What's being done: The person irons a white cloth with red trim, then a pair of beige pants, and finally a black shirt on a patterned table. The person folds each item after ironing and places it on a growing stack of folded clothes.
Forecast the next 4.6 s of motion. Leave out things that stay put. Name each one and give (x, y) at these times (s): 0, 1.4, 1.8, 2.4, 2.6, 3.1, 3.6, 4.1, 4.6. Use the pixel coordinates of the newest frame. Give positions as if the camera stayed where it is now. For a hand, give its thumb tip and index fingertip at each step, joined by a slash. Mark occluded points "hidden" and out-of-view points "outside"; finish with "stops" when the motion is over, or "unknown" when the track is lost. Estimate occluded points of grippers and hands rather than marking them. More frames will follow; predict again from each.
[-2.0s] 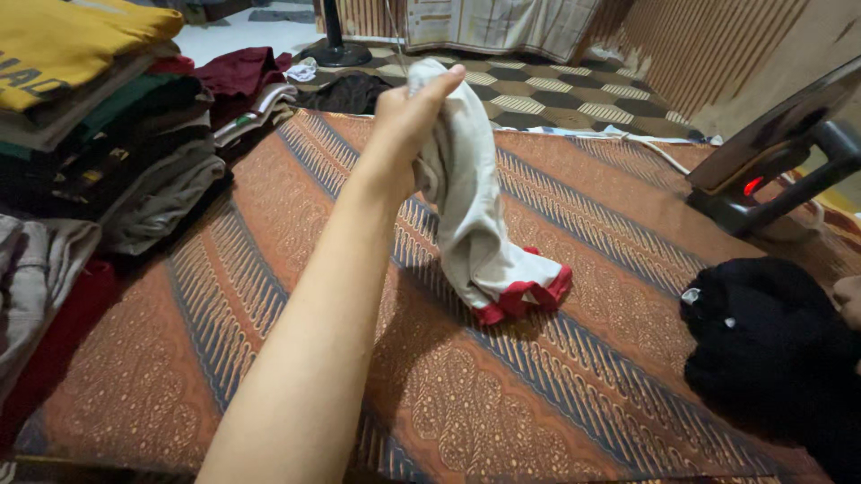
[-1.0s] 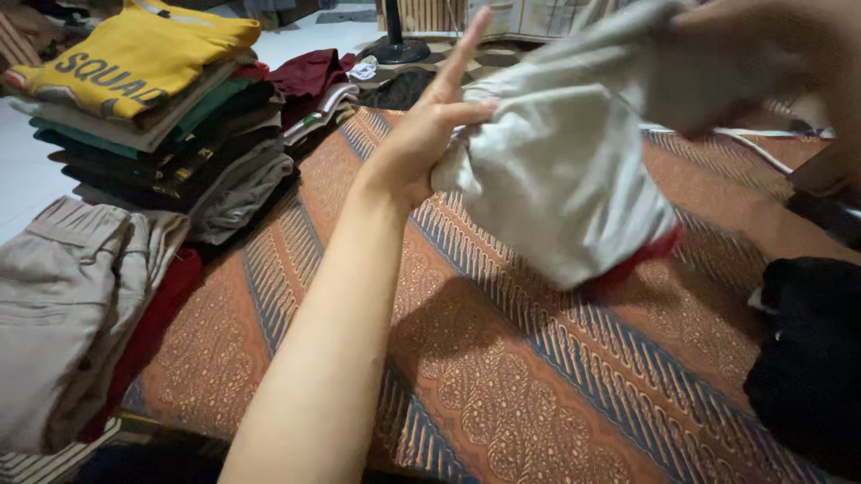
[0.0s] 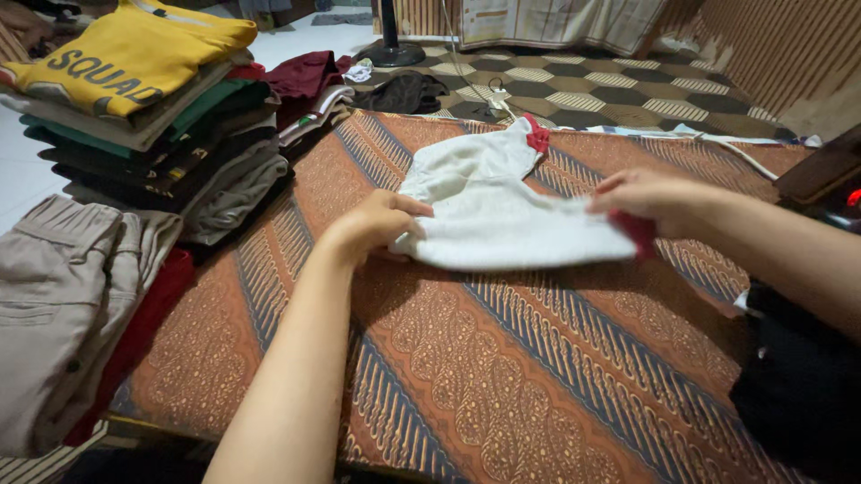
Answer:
white shorts with red trim: (495, 208) (502, 214) (498, 218) (483, 216) (477, 212) (494, 216) (491, 211) (491, 245) (505, 288)
black clothes iron: (834, 188) (834, 188) (808, 147) (546, 258) (533, 244) (625, 208) (711, 203) stops
left hand: (414, 233)/(433, 216) (411, 218)/(425, 191) (411, 224)/(427, 193) (404, 231)/(421, 200) (407, 229)/(424, 196) (402, 232)/(422, 197) (415, 212)/(430, 188) (407, 218)/(423, 195) (427, 219)/(440, 186)
right hand: (591, 208)/(596, 190) (812, 180)/(821, 168) (830, 143)/(832, 138) (512, 252)/(520, 223) (505, 237)/(519, 204) (588, 188)/(613, 169) (598, 271)/(591, 231) (656, 337)/(659, 335) (564, 213)/(538, 187)

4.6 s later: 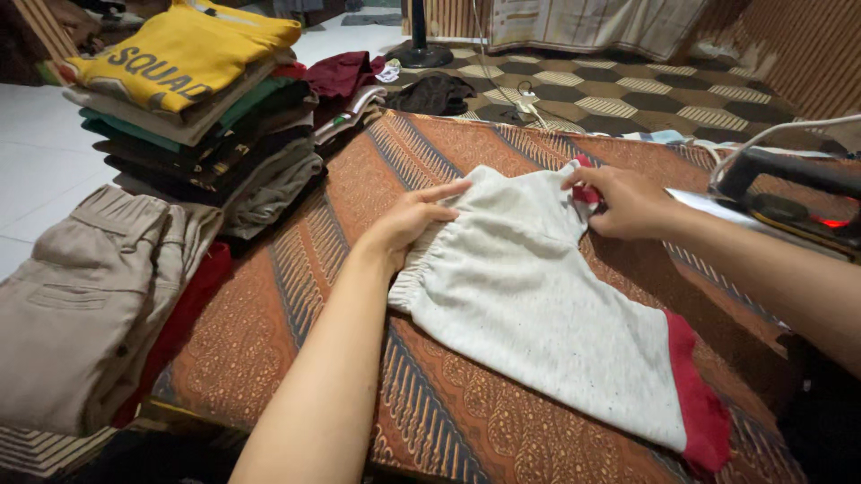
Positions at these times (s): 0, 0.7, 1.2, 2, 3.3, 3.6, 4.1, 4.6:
white shorts with red trim: (531, 289) (528, 289) (522, 271) (522, 282) (523, 283) (523, 277) (524, 274) (542, 279)
black clothes iron: (780, 204) (780, 204) (780, 204) (761, 212) (761, 211) (804, 179) (785, 147) (826, 141)
left hand: (458, 217)/(471, 185) (427, 195)/(426, 166) (416, 179)/(419, 142) (438, 182)/(437, 178) (406, 205)/(386, 173) (411, 207)/(387, 174) (403, 209)/(382, 174) (454, 221)/(473, 181)
right hand: (594, 217)/(568, 189) (680, 159)/(681, 155) (644, 163)/(655, 145) (740, 179)/(787, 187) (718, 161)/(762, 181) (810, 103)/(807, 129) (818, 128)/(824, 134) (554, 165)/(544, 134)

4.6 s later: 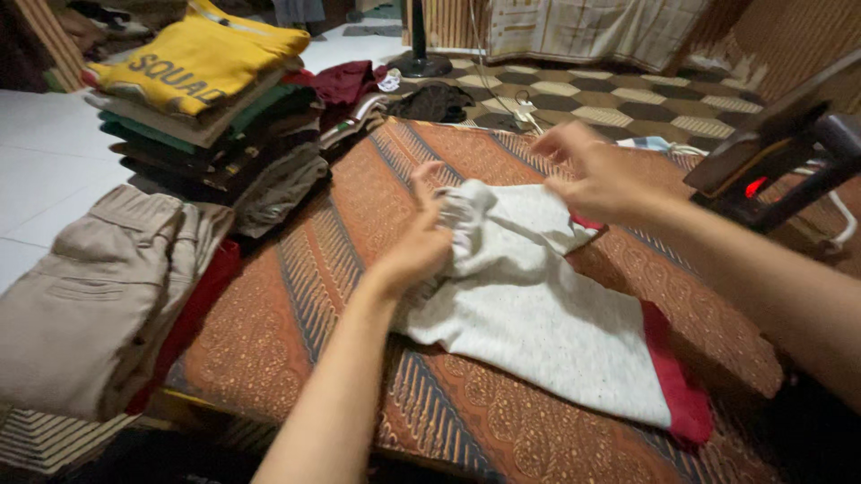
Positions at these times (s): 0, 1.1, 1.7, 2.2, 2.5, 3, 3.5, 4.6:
white shorts with red trim: (538, 289) (551, 293) (548, 278) (575, 291) (530, 293) (523, 281) (502, 265) (509, 233)
left hand: (453, 233)/(471, 194) (464, 265)/(517, 242) (455, 217)/(472, 205) (451, 212)/(453, 215) (424, 228)/(442, 203) (408, 222)/(425, 186) (405, 216)/(423, 174) (384, 181)/(409, 135)
right hand: (548, 179)/(539, 149) (555, 170)/(553, 158) (537, 182)/(529, 167) (439, 289)/(433, 274) (568, 255)/(577, 221) (589, 297)/(571, 254) (566, 264)/(566, 268) (608, 213)/(574, 165)

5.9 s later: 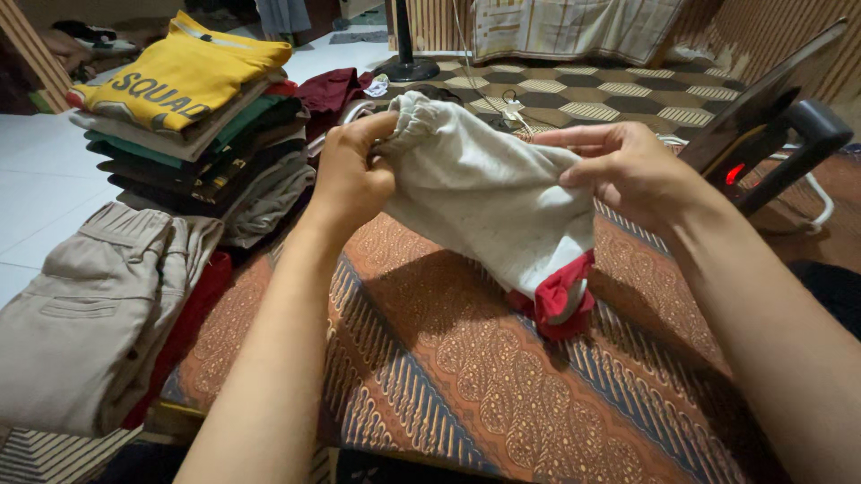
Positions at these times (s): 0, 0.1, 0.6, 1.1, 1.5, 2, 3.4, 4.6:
white shorts with red trim: (495, 202) (498, 199) (477, 214) (508, 195) (494, 262) (482, 260) (528, 258) (509, 241)
left hand: (378, 158)/(404, 124) (379, 157)/(403, 125) (385, 164)/(407, 140) (383, 186)/(416, 138) (390, 242)/(405, 225) (379, 246)/(378, 217) (478, 263)/(454, 243) (455, 241)/(445, 231)
right hand: (562, 178)/(538, 139) (571, 153)/(549, 114) (521, 188)/(509, 168) (584, 143)/(579, 138) (545, 211)/(550, 208) (562, 247)/(568, 204) (562, 238)/(581, 200) (510, 290)/(494, 256)

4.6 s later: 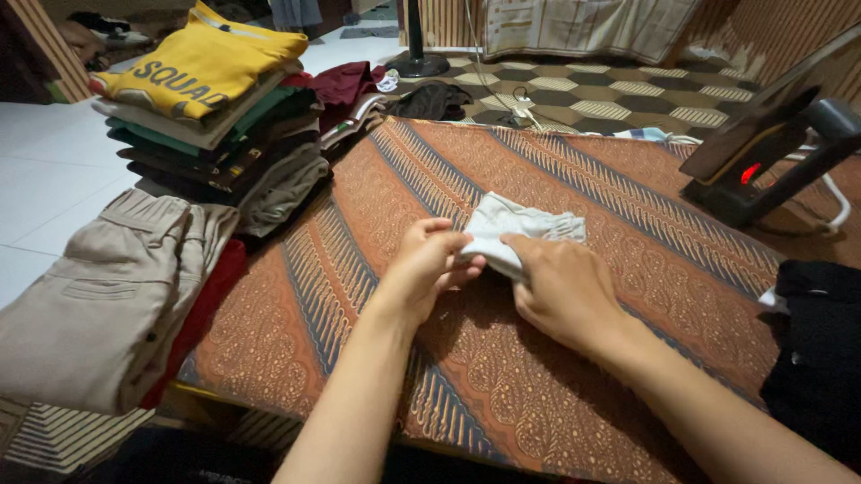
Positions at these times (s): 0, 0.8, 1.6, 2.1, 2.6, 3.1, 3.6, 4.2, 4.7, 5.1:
white shorts with red trim: (522, 231) outside outside (27, 272) (147, 277) stops
beige pants: hidden hidden hidden hidden hidden (803, 238) (728, 167) (472, 276) (471, 283) (472, 285)
left hand: (466, 232)/(455, 222) (52, 224)/(106, 203) outside/(0, 243) (86, 230)/(29, 189) (261, 203)/(226, 173) (580, 298)/(598, 267) (600, 178)/(568, 81) (375, 222)/(376, 193) (390, 211)/(385, 207) (348, 199)/(341, 210)
right hand: (521, 281)/(504, 247) (125, 245)/(121, 186) (40, 189)/(65, 164) (120, 186)/(144, 169) (466, 206)/(472, 192) (786, 246)/(812, 236) (676, 56)/(659, 28) (611, 239)/(629, 215) (646, 214)/(640, 177) (667, 278)/(676, 276)

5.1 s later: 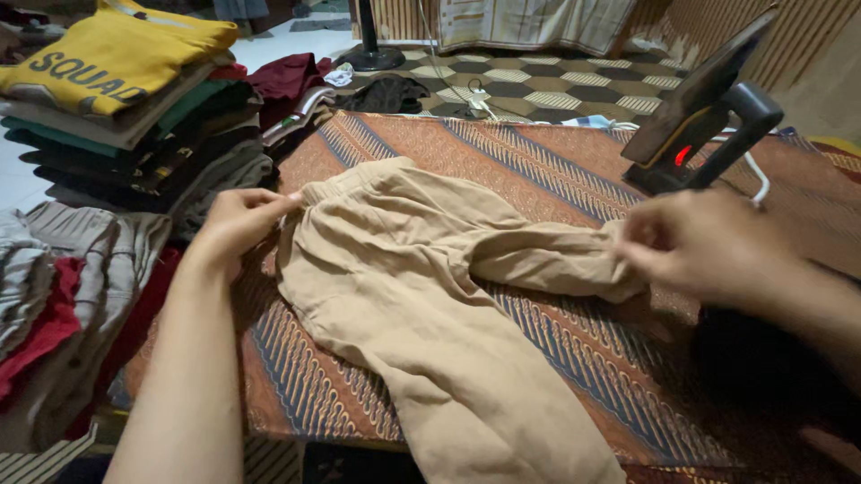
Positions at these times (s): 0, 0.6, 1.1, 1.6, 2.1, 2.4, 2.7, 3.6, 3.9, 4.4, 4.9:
black shirt: (780, 370) (780, 370) (780, 370) (780, 370) (780, 370) (818, 408) (819, 432) stops
beige pants: (430, 282) (497, 218) (440, 140) (463, 170) (468, 196) (466, 202) (460, 200) (462, 216) (470, 217) (467, 225) (480, 227)
left hand: (298, 202)/(292, 213) (268, 165)/(288, 159) (215, 48)/(257, 57) (356, 197)/(350, 188) (342, 204)/(325, 191) (337, 197)/(317, 193) (321, 186)/(311, 199) (326, 211)/(305, 218) (322, 219)/(306, 221) (429, 188)/(452, 167) (494, 213)/(472, 178)
right hand: (615, 262)/(625, 259) (652, 208)/(636, 202) (722, 69)/(693, 69) (672, 218)/(695, 203) (722, 235)/(771, 254) (814, 412)/(804, 399) (759, 269)/(774, 283) (697, 238)/(703, 235) (708, 221)/(704, 226) (714, 240)/(719, 246) (724, 255)/(725, 243)

